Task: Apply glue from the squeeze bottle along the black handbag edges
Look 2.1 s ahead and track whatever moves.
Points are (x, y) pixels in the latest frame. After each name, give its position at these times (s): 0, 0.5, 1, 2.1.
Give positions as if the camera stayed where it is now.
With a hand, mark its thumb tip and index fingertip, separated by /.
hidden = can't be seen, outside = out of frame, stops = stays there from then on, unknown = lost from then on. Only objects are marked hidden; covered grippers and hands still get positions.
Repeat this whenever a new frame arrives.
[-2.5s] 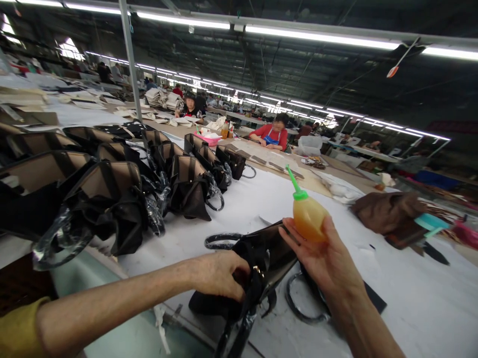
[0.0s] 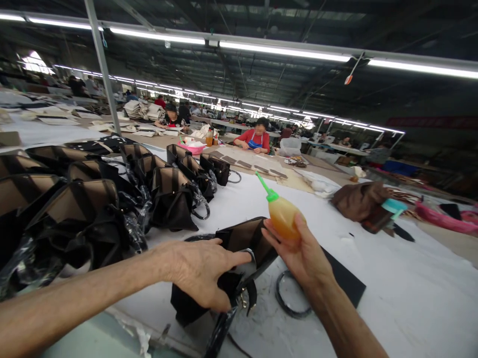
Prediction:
glue squeeze bottle with green nozzle: (283, 217) (294, 220) (298, 241) (306, 249)
black handbag with tan lining: (226, 268) (239, 270) (249, 286) (248, 289)
left hand: (228, 308)/(249, 269) (235, 284)/(233, 284) (218, 290)/(235, 280) (259, 260)/(236, 246)
right hand: (297, 213)/(285, 209) (310, 212)/(296, 208) (314, 235)/(294, 227) (325, 243)/(303, 234)

